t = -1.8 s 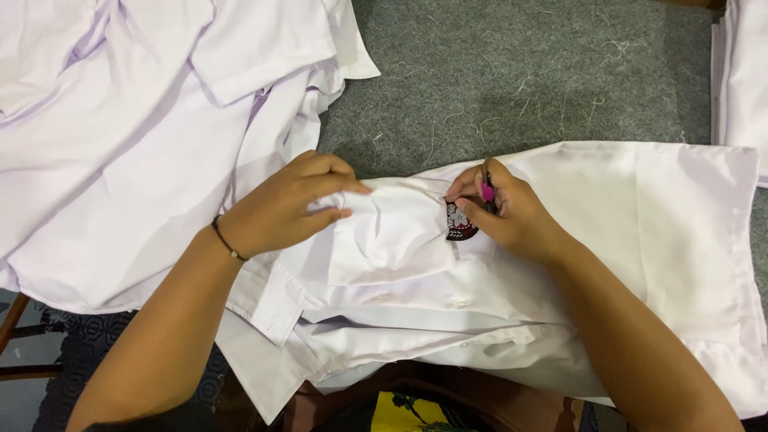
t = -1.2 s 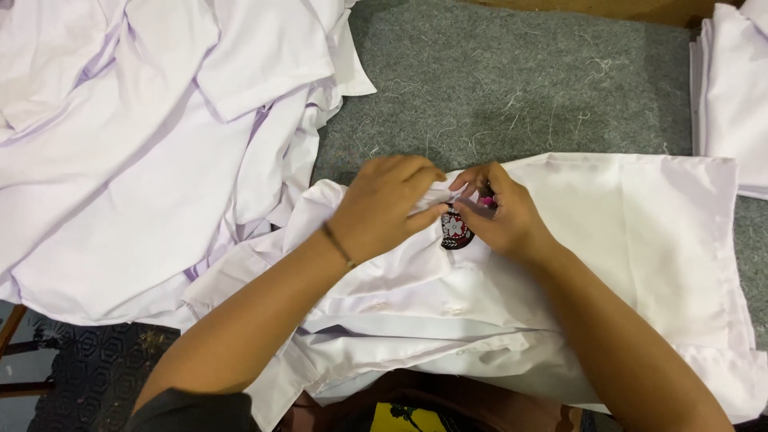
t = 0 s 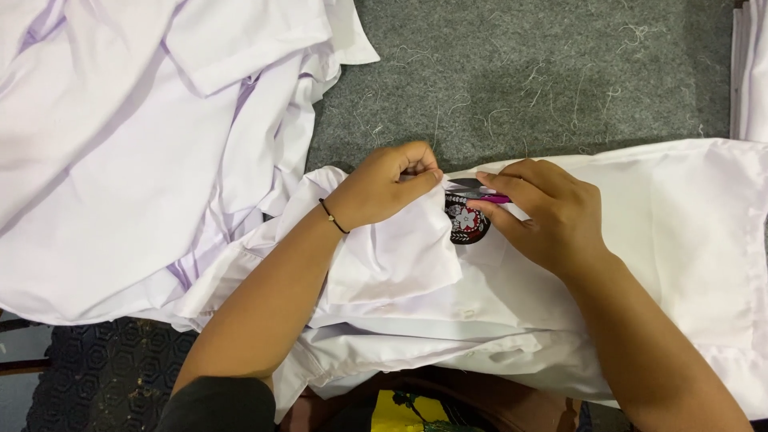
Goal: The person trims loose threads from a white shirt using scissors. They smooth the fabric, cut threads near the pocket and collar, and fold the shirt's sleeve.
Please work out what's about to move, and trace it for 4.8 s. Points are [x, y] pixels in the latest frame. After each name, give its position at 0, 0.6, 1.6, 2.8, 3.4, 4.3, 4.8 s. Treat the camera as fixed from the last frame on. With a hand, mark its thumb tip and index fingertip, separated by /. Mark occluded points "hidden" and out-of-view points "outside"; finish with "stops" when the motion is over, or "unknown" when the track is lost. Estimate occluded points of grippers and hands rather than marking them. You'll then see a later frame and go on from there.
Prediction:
black and pink thread snips: [482, 192] [480, 194] [481, 193] [564, 118] [566, 85] stops
white shirt with pocket badge: [502, 274] [502, 273] [500, 274] [509, 282] [512, 290] [528, 314] [584, 266]
left hand: [433, 176]/[434, 181] [433, 175]/[430, 183] [433, 175]/[431, 183] [449, 225]/[465, 217] [441, 204]/[459, 188] [273, 217]/[261, 210] [373, 70]/[349, 73]
right hand: [478, 194]/[480, 176] [477, 195]/[480, 181] [477, 189]/[481, 179] [582, 127]/[571, 112] [561, 144]/[559, 128] outside outside

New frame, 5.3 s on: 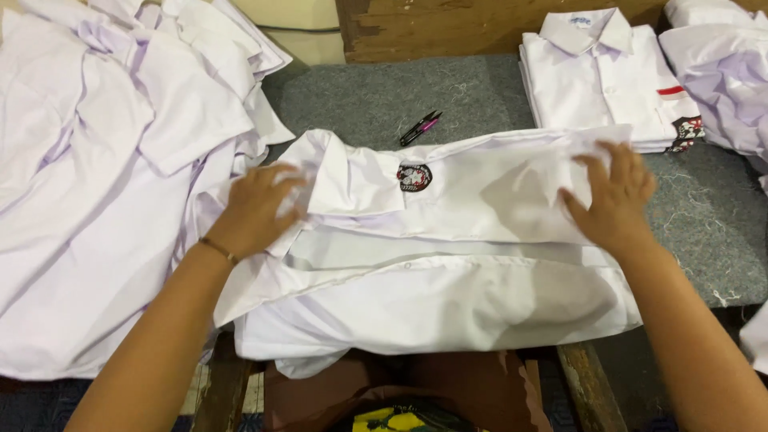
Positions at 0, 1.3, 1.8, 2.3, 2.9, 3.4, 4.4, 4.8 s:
left hand: [302, 211]/[305, 179] [242, 258]/[267, 242] [233, 245]/[249, 244] [223, 256]/[243, 251] [293, 210]/[342, 183] [313, 104]/[316, 115] [302, 201]/[301, 174] [367, 170]/[367, 139]
right hand: [563, 194]/[573, 160] [559, 251]/[544, 236] [559, 248]/[544, 235] [574, 249]/[561, 237] [544, 173]/[537, 146] [563, 140]/[556, 129] [550, 193]/[553, 174] [403, 122]/[399, 115]

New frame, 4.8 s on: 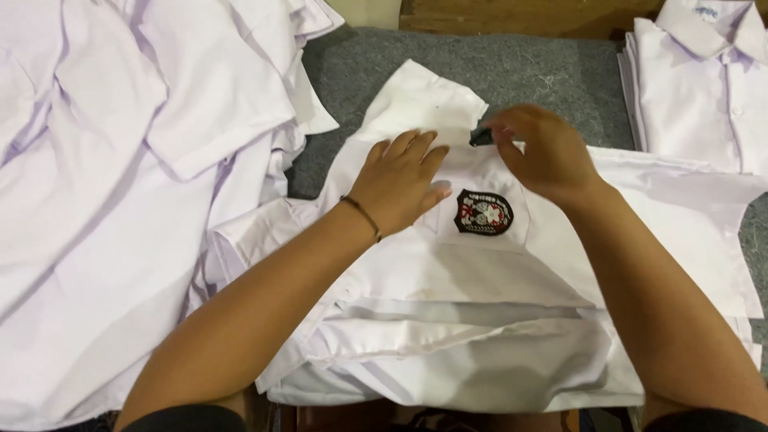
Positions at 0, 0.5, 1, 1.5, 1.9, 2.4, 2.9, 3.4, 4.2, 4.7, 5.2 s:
left hand: [444, 193]/[445, 151] [445, 177]/[437, 139] [437, 180]/[433, 144] stops
right hand: [499, 135]/[493, 125] [424, 74]/[413, 88] [415, 36]/[388, 70] [401, 41]/[389, 56] [401, 38]/[369, 69] [451, 36]/[437, 51] [463, 15]/[452, 24] [439, 91]/[435, 84] [496, 55]/[491, 40] [451, 43]/[414, 66] [485, 114]/[476, 106]

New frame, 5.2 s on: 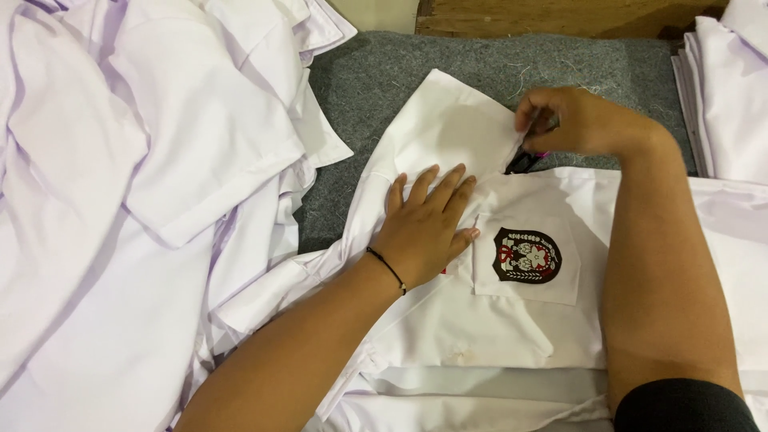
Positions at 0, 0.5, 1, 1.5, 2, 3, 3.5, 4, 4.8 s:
black and pink thread snips: [530, 155] [552, 152] [594, 103] stops
left hand: [474, 230]/[469, 180] [475, 231]/[470, 181] [475, 232]/[471, 180] [475, 232]/[481, 186] [475, 233]/[481, 186] [378, 157]/[364, 167] [373, 159]/[355, 161] [366, 158]/[350, 136] [353, 151]/[347, 138]
right hand: [530, 145]/[518, 133] [549, 159]/[549, 148] [512, 88]/[501, 79] [511, 68]/[500, 55] [495, 79]/[485, 64] [491, 106]/[499, 93] [498, 112]/[504, 112] [495, 94]/[494, 95] [394, 161]/[373, 140]

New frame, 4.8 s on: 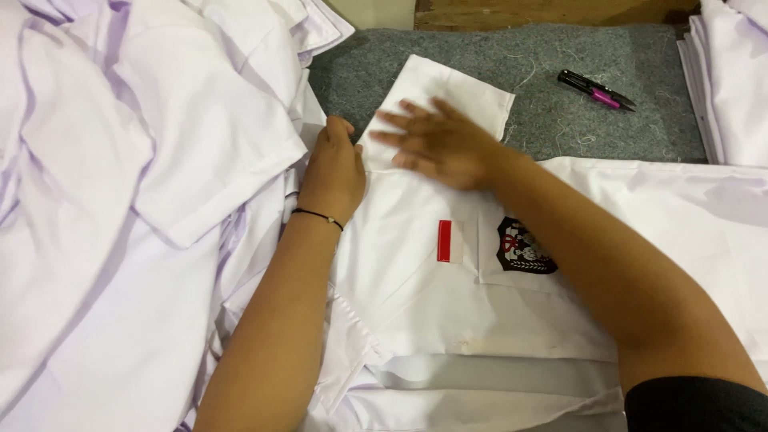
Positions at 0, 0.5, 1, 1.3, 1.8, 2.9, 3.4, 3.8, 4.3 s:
left hand: [355, 147]/[349, 134] [349, 142]/[344, 129] [344, 145]/[345, 134] [344, 149]/[344, 135] [350, 146]/[344, 124] [342, 138]/[335, 116] [347, 140]/[336, 105] [361, 157]/[355, 109] [479, 243]/[462, 193]
right hand: [396, 156]/[375, 135] [405, 126]/[392, 103] [432, 104]/[428, 67] [381, 166]/[355, 138] [432, 75]/[422, 35] [391, 107]/[378, 84] [421, 136]/[404, 108] [451, 212]/[447, 164] [634, 256]/[652, 205]

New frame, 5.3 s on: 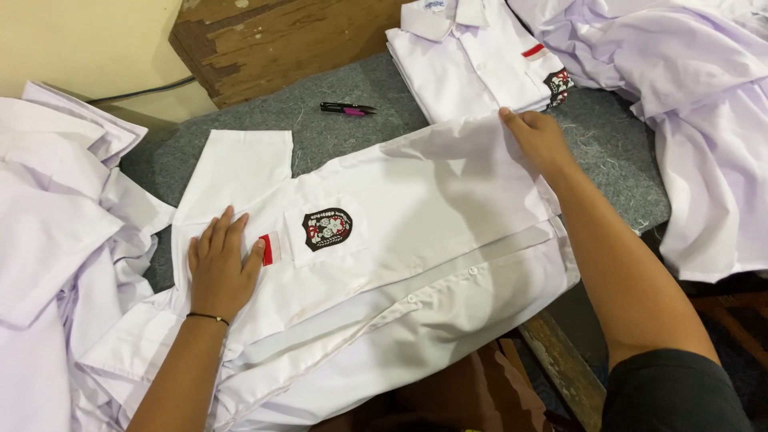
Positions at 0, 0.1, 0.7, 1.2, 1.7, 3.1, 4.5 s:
left hand: [260, 243]/[246, 220] [261, 243]/[247, 220] [259, 241]/[248, 220] [260, 241]/[249, 220] [260, 241]/[249, 220] [259, 245]/[248, 217] [255, 343]/[271, 321]
right hand: [507, 115]/[512, 132] [502, 108]/[510, 129] [500, 110]/[501, 118] [503, 115]/[505, 120] [509, 108]/[516, 123] [503, 154]/[527, 142] [467, 191]/[471, 156]

